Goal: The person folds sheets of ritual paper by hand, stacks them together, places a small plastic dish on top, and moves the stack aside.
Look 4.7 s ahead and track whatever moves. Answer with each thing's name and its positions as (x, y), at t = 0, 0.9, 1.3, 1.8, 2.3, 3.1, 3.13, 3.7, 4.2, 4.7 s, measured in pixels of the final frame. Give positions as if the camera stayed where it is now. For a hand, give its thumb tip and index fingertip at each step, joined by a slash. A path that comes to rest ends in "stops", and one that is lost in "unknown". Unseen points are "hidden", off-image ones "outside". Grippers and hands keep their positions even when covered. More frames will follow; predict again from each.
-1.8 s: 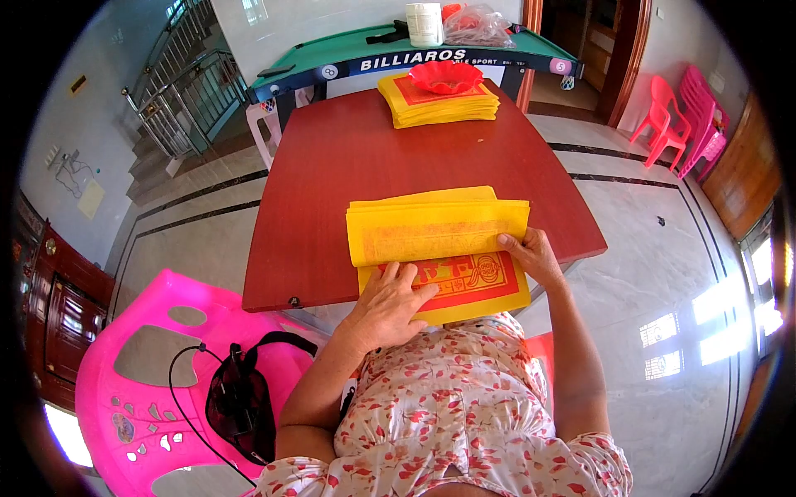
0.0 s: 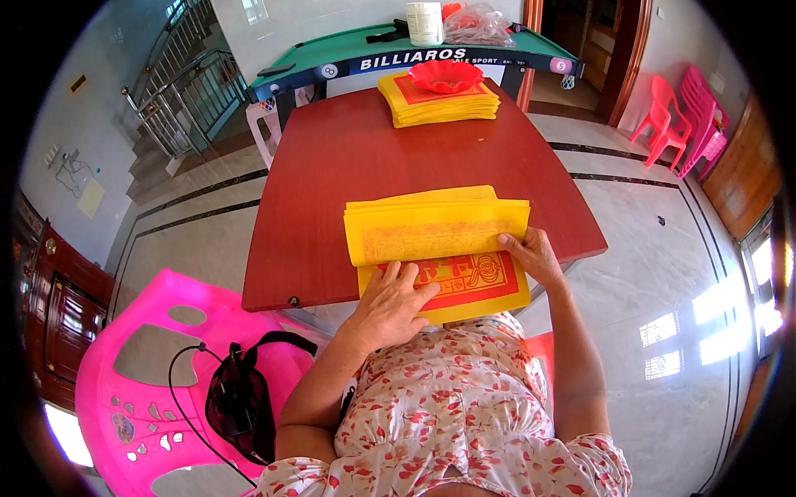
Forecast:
right hand: (500, 237)/(494, 237) (500, 236)/(494, 237) (500, 237)/(495, 237) (500, 228)/(501, 201) (502, 236)/(491, 233) (502, 236)/(492, 232) (503, 237)/(492, 232) (515, 231)/(495, 236) (533, 224)/(500, 235) (515, 235)/(498, 240)

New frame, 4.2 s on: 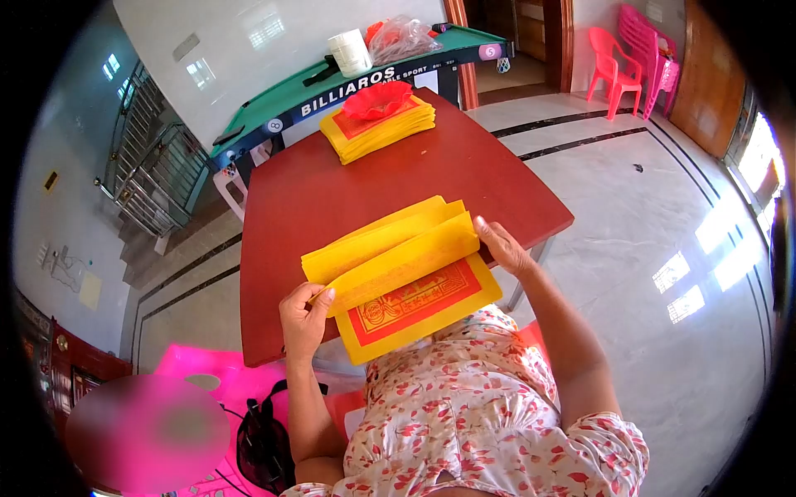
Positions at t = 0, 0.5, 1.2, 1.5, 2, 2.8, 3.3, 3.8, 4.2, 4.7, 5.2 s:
left hand: (332, 291)/(328, 297) (342, 297)/(334, 281) (348, 330)/(355, 305) (347, 318)/(349, 289) (341, 312)/(347, 292) (331, 294)/(330, 291) (327, 287)/(326, 296) (376, 333)/(374, 312) (395, 358)/(406, 310) (394, 353)/(405, 310) (393, 347)/(397, 313)
right hand: (477, 222)/(456, 241) (467, 237)/(456, 245) (467, 225)/(457, 233) (463, 236)/(453, 239) (462, 227)/(464, 191) (475, 221)/(451, 231) (468, 239)/(455, 240) (456, 228)/(457, 192) (455, 237)/(444, 227) stops

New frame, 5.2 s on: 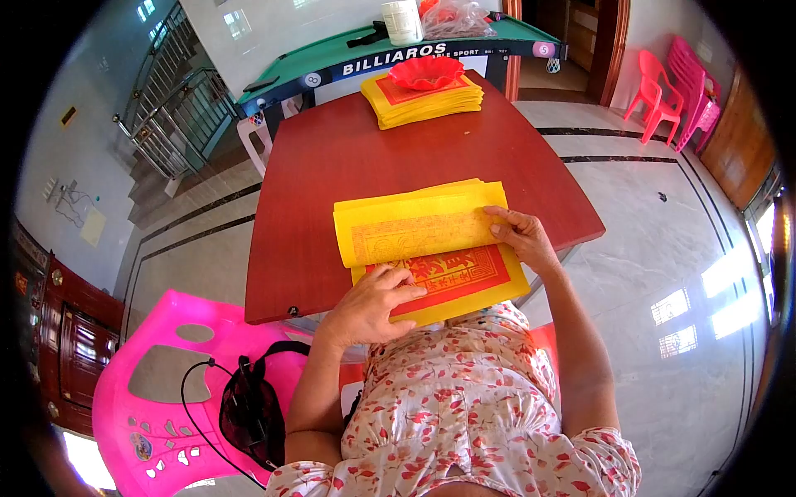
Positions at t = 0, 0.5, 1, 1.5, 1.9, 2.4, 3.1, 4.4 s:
left hand: (411, 326)/(422, 291) (394, 312)/(401, 285) (360, 269)/(356, 267) (352, 255)/(348, 253) (338, 248)/(334, 238) (417, 333)/(435, 289) (416, 332)/(430, 292) (358, 263)/(355, 260)
right hand: (493, 225)/(483, 213) (493, 225)/(483, 214) (511, 211)/(488, 214) (521, 210)/(493, 222) (495, 230)/(487, 222) (494, 224)/(503, 180) (494, 225)/(494, 191) (507, 214)/(489, 209)

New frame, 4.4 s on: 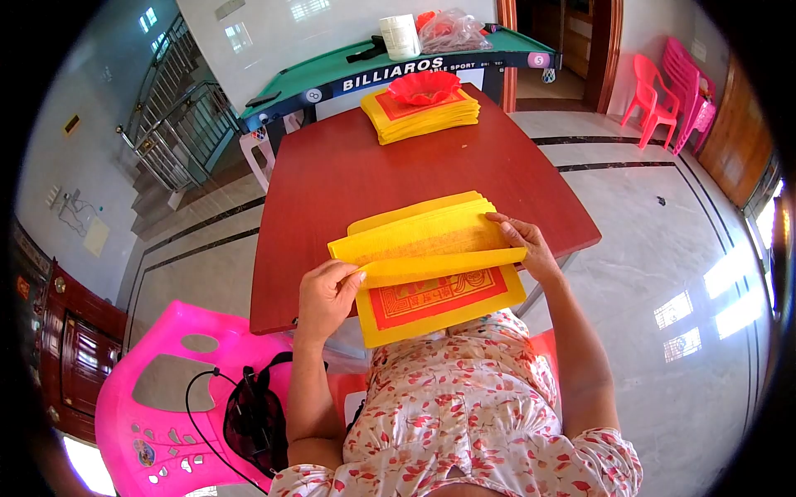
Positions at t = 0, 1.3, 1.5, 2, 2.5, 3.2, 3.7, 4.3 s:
left hand: (360, 274)/(357, 272) (408, 317)/(409, 301) (414, 334)/(426, 297) (415, 341)/(431, 297) (415, 338)/(427, 300) (413, 328)/(422, 301) (399, 298)/(396, 293) (383, 282)/(378, 281)
right hand: (503, 224)/(485, 220) (492, 234)/(488, 205) (494, 234)/(496, 194) (493, 234)/(493, 197) (492, 235)/(493, 199) (493, 235)/(491, 202) (493, 235)/(490, 202) (498, 233)/(488, 214)

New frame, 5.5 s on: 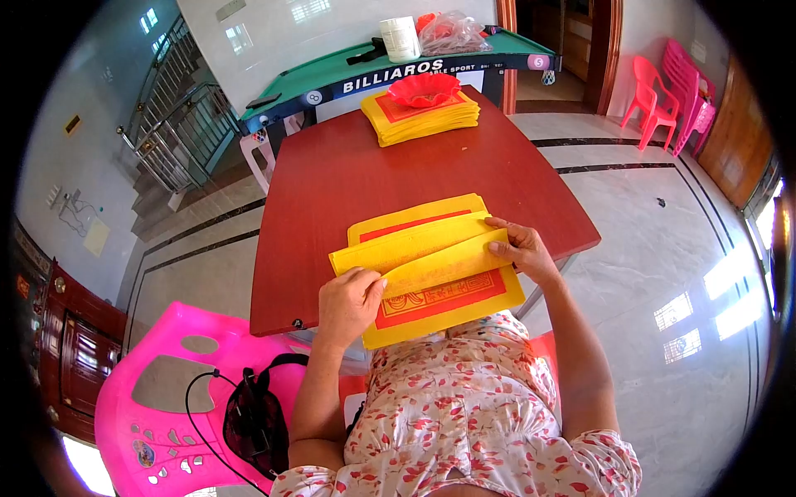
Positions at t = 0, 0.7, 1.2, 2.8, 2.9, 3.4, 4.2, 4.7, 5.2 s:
left hand: (383, 281)/(378, 280) (380, 277)/(377, 276) (395, 289)/(391, 286) (421, 339)/(426, 308) stops

